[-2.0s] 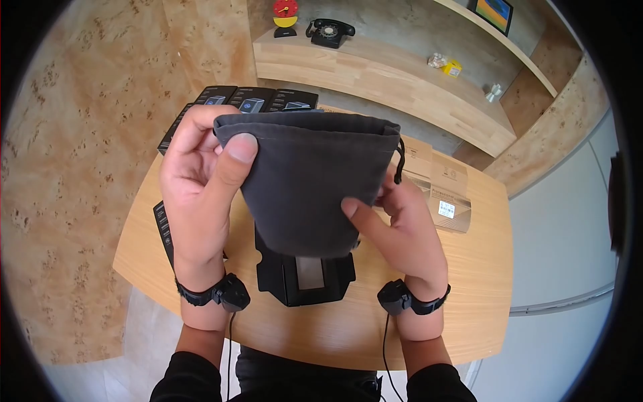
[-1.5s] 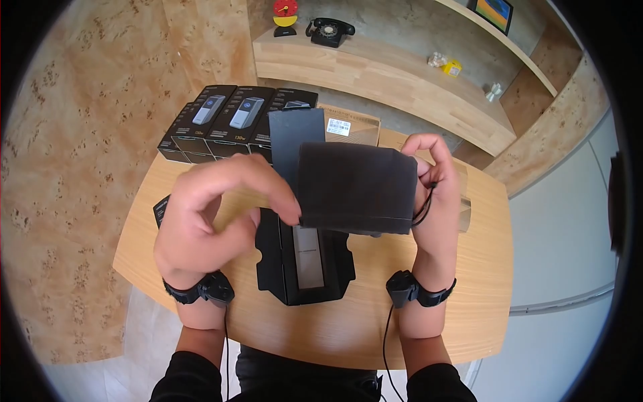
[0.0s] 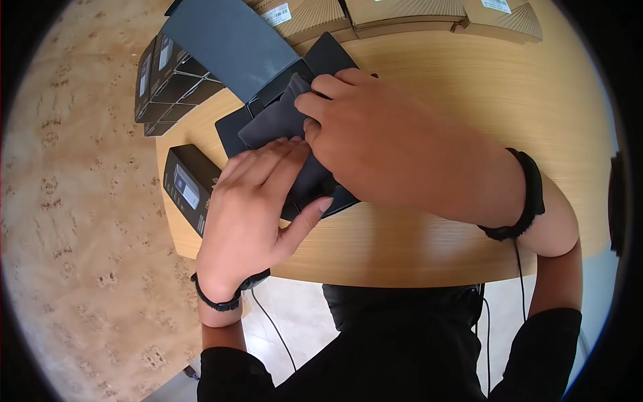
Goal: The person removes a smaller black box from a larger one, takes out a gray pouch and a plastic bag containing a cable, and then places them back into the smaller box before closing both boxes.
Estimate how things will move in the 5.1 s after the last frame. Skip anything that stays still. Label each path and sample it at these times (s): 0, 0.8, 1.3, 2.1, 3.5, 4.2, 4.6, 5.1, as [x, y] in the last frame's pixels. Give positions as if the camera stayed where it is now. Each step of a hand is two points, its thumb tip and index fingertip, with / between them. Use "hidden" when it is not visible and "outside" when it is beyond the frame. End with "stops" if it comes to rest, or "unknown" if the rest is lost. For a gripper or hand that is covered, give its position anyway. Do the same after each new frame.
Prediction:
gray drawstring pouch: [289, 131] [291, 147] [301, 137] [305, 144] [298, 149] hidden hidden hidden
black inner box with robot-face lid: [301, 166] [301, 166] [301, 166] [301, 166] [301, 166] [303, 147] [306, 157] [319, 162]
left hand: [320, 203]/[303, 153] [268, 191]/[255, 145] [286, 176]/[276, 138] [300, 173]/[297, 160] [231, 167]/[196, 141] [333, 205]/[294, 155] [328, 205]/[311, 169] [286, 171]/[245, 143]
right hand: [347, 152]/[343, 134] [396, 82]/[385, 74] [414, 144]/[407, 140] [408, 166]/[407, 159] [411, 163]/[386, 141] [407, 197]/[346, 168] [400, 214]/[347, 189] [397, 223]/[355, 201]

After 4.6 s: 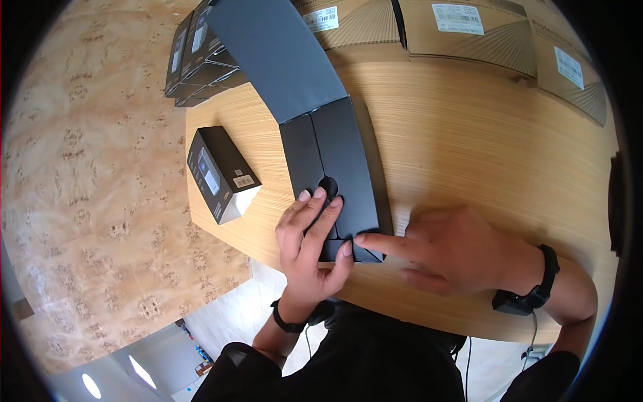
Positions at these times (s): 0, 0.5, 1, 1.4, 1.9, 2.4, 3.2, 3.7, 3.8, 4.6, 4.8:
black inner box with robot-face lid: [334, 181] [345, 192] [348, 191] [335, 198] [336, 190] [338, 189] [351, 215] [345, 220] stops
black 130W outer box sleeve: [220, 174] [220, 174] [220, 174] [220, 174] [220, 174] [220, 174] [220, 174] [220, 174] [219, 173] [255, 217] [255, 218]
left hand: [343, 240]/[334, 202] [309, 201]/[271, 163] [326, 160]/[289, 105] [297, 201]/[294, 172] [372, 274]/[354, 222] [366, 266]/[367, 225] [392, 270]/[379, 219] [199, 181]/[174, 159] [197, 173]/[177, 152] [215, 216]/[216, 209] [213, 218]/[215, 211]
right hand: [407, 268]/[364, 237] [400, 282]/[368, 251] [401, 278]/[369, 251] [409, 266]/[377, 244] [406, 262]/[412, 241] [413, 261]/[424, 251] [425, 221]/[431, 183] [414, 228]/[405, 200] [410, 228]/[405, 204] [414, 222]/[405, 201] [414, 221]/[405, 199]

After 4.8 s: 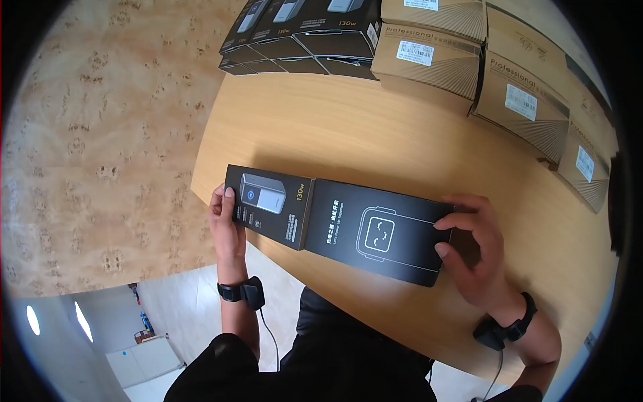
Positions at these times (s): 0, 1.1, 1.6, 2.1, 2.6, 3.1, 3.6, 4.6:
black inner box with robot-face lid: [376, 231] [377, 231] [394, 229] [430, 237] [455, 242] hidden hidden hidden
black 130W outer box sleeve: [268, 204] [286, 202] [312, 203] [351, 210] [380, 218] [380, 220] [366, 221] [366, 224]
left hand: [227, 191]/[231, 184] [241, 188]/[242, 178] [271, 192]/[263, 165] [308, 197]/[296, 162] [339, 206]/[320, 165] [339, 206]/[321, 164] [315, 177]/[315, 152] [316, 174]/[315, 155]
right hand: [441, 246]/[442, 225] [440, 247]/[442, 225] [440, 248]/[455, 206] [436, 254]/[456, 205] [439, 254]/[465, 198] [440, 258]/[465, 202] [434, 256]/[442, 218] [434, 257]/[439, 221]

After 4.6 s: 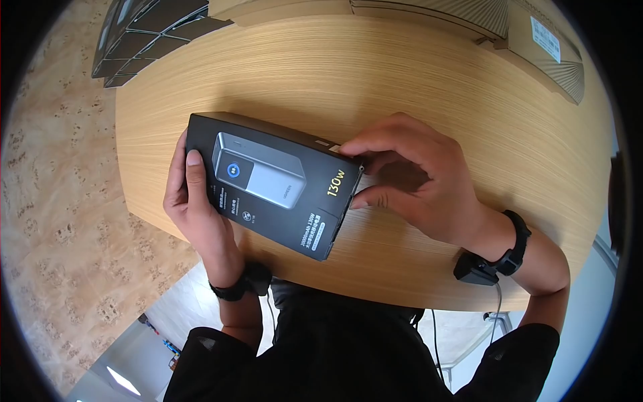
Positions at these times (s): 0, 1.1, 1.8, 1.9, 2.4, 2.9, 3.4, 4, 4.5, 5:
black 130W outer box sleeve: [271, 183] [273, 185] [272, 187] [258, 181] [258, 172] [261, 190] [536, 194] hidden hidden [594, 152]
left hand: [190, 153]/[190, 132] [192, 155]/[189, 134] [194, 156]/[193, 134] [187, 154]/[184, 133] [188, 170]/[183, 139] [212, 229]/[196, 168] [332, 266]/[335, 234] [327, 253]/[335, 236] [325, 256]/[331, 238] [320, 261]/[326, 243]
right hand: [362, 199]/[346, 152] [366, 193]/[345, 151] [366, 194]/[349, 152] [360, 192]/[343, 146] [375, 193]/[348, 109] [339, 239]/[277, 197] [521, 252]/[557, 215] unknown

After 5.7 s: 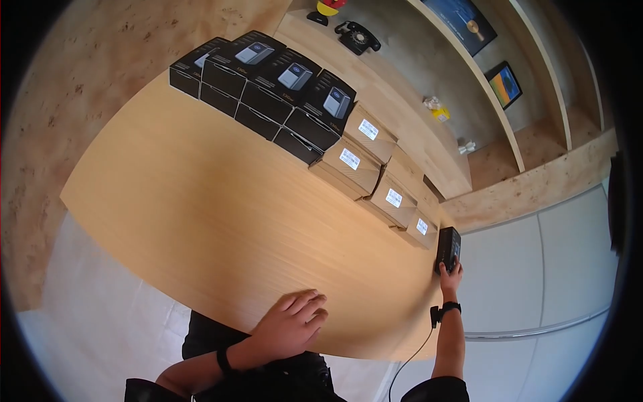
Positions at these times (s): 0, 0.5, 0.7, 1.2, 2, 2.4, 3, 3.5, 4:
black 130W outer box sleeve: [330, 106] [330, 106] [330, 106] [328, 104] [268, 262] [264, 251] [268, 249] [259, 237] [209, 213]
black inner box with robot-face lid: hidden hidden hidden hidden hidden hidden hidden [324, 290] [343, 288]
left hand: [317, 329]/[322, 316] [316, 328]/[324, 315] [317, 327]/[324, 316] [318, 327]/[325, 315] [236, 252]/[223, 217] [242, 247]/[221, 224] [241, 234]/[221, 233] [227, 222]/[211, 220] [279, 297]/[278, 278]
right hand: [441, 264]/[456, 256] [382, 177]/[404, 143] [308, 145]/[334, 99] [308, 148]/[321, 107] [307, 304]/[290, 299] [309, 283]/[288, 272] [302, 299]/[316, 238] [337, 327]/[349, 280] [348, 323]/[371, 279]

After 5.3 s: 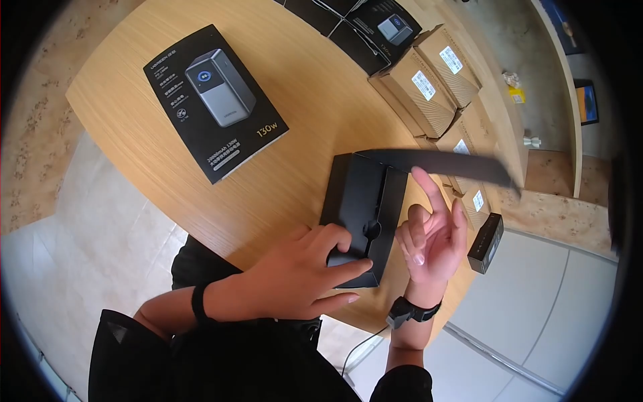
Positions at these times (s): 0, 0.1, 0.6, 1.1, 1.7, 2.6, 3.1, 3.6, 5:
black inner box with robot-face lid: [362, 219] [362, 219] [362, 220] [360, 220] [363, 221] [351, 231] stops
gray drawstring pouch: hidden hidden [366, 223] [366, 223] [366, 223] [448, 236] [494, 227] [498, 234] [532, 206]
left hand: [351, 298]/[370, 265] [354, 295]/[374, 261] [338, 288]/[347, 260] [323, 258]/[326, 234] [350, 281]/[345, 230] [541, 265]/[571, 171] [521, 245]/[532, 220] [537, 220]/[545, 214] [567, 175]/[542, 115]
right hand: [460, 199]/[416, 168] [446, 198]/[408, 168] [384, 227]/[386, 216] [393, 232]/[411, 222] [405, 225]/[410, 212] [507, 222]/[511, 223] [546, 226]/[547, 233] [535, 249]/[559, 249] [558, 231]/[560, 199]

